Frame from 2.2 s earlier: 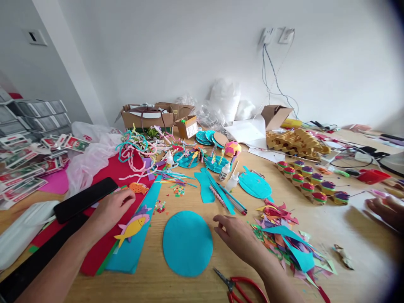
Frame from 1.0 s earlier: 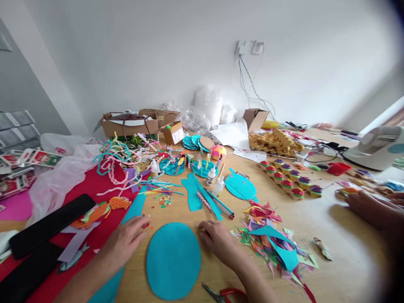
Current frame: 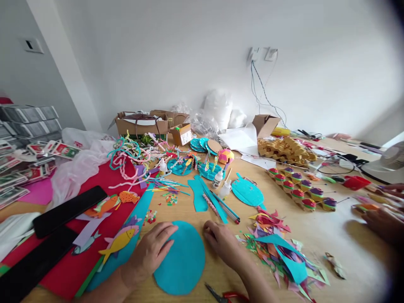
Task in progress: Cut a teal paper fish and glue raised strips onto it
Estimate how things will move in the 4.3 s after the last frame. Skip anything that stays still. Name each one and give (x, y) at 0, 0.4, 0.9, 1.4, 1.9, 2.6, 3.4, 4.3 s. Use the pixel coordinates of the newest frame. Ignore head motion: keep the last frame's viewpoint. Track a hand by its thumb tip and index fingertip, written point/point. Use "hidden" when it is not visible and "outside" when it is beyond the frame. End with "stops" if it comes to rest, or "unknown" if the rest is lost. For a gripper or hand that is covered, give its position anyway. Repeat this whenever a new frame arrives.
white glue bottle with yellow label: (225, 190) (225, 190) (225, 190) (225, 190) (225, 190) (225, 190) (238, 182) (206, 195)
left hand: (170, 237)/(180, 228) (172, 243)/(179, 224) (167, 234)/(174, 221) (165, 230)/(166, 216) (170, 233)/(173, 218) (177, 256)/(194, 250) (163, 265)/(180, 239) (196, 202)/(197, 188)
right hand: (209, 232)/(204, 233) (208, 232)/(203, 231) (207, 231)/(202, 235) (205, 235)/(200, 233) (215, 222)/(210, 222) unknown

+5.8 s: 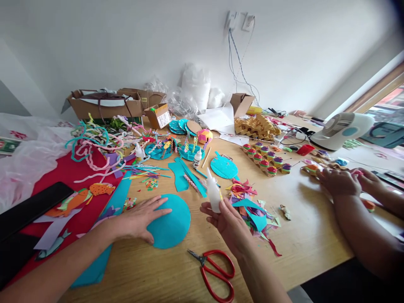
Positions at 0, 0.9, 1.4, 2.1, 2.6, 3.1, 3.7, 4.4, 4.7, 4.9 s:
white glue bottle with yellow label: (213, 193) (199, 192) (202, 187) (193, 186) (196, 190) (199, 188) (192, 195) (170, 194) stops
large teal paper circle: (167, 221) (171, 221) (172, 218) (175, 215) stops
left hand: (149, 240)/(171, 211) (162, 244)/(171, 215) (165, 241)/(172, 215) (161, 230)/(171, 217) (158, 226)/(171, 222) (152, 224)/(168, 226) (151, 227)/(166, 229) (141, 235)/(161, 231) (143, 237)/(164, 228) (144, 238)/(164, 230)
right hand: (219, 200)/(211, 198) (204, 196)/(197, 196) (205, 192)/(200, 189) (201, 185)/(197, 180) (206, 182)/(202, 186) (205, 186)/(202, 185) (192, 198)/(193, 191) (159, 203)/(167, 194) (158, 201)/(166, 195) (159, 201)/(168, 197)

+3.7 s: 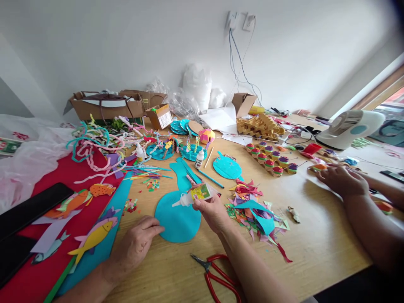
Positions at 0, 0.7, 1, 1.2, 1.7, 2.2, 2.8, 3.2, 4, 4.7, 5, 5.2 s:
white glue bottle with yellow label: (194, 195) (172, 194) (173, 192) (172, 194) (170, 193) (169, 193) (168, 195) (166, 196) (161, 198) stops
left hand: (152, 229)/(168, 232) (141, 238)/(163, 234) (144, 241)/(165, 231) (145, 241)/(165, 233) (149, 241)/(166, 236) (152, 240)/(168, 231) (155, 242)/(168, 232) stops
right hand: (195, 199)/(195, 192) (160, 204)/(168, 195) (159, 202)/(168, 196) (160, 203)/(169, 198) (157, 204)/(166, 197) (157, 204)/(163, 195) (155, 206)/(162, 196) (154, 207)/(162, 199) (150, 210)/(160, 204) (150, 211)/(158, 203) stops

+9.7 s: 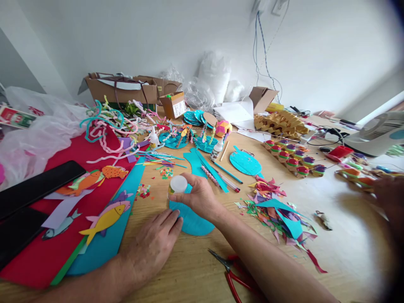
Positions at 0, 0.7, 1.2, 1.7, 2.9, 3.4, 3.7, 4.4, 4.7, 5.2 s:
white glue bottle with yellow label: (178, 185) (178, 184) (179, 182) (178, 182) (177, 183) (185, 177) (195, 176) (217, 172) (220, 174) (226, 176)
left hand: (168, 230)/(180, 221) (168, 229)/(181, 220) (168, 230)/(181, 221) (168, 230)/(182, 221) (168, 230)/(181, 221) (166, 232)/(181, 221) (166, 230)/(181, 221) (171, 229)/(187, 221) (193, 230)/(207, 223) (199, 227)/(210, 220)
right hand: (167, 196)/(174, 192) (168, 194)/(174, 191) (170, 194)/(175, 187) (169, 194)/(173, 188) (168, 195)/(173, 188) (175, 189)/(178, 180) (183, 187)/(188, 180) (208, 182)/(211, 176) (212, 182)/(214, 176) (215, 183)/(216, 178)

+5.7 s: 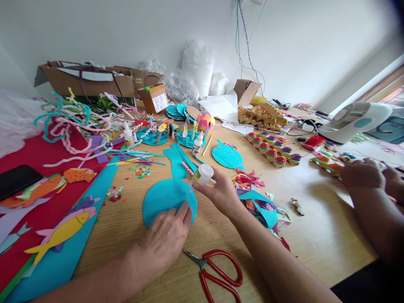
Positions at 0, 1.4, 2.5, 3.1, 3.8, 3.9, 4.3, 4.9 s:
white glue bottle with yellow label: (203, 175) (201, 176) (202, 174) (203, 174) (203, 174) (203, 174) (200, 176) (190, 175)
left hand: (178, 222)/(190, 211) (180, 223)/(190, 211) (180, 223)/(190, 211) (180, 222)/(190, 211) (179, 222)/(190, 211) (179, 222)/(190, 211) (179, 222)/(190, 211) (160, 232)/(176, 219)
right hand: (191, 183)/(195, 178) (190, 185)/(194, 180) (191, 183)/(195, 178) (191, 182)/(194, 175) (191, 182)/(192, 174) (191, 182)/(193, 175) (190, 184)/(190, 173) (180, 185)/(182, 176)

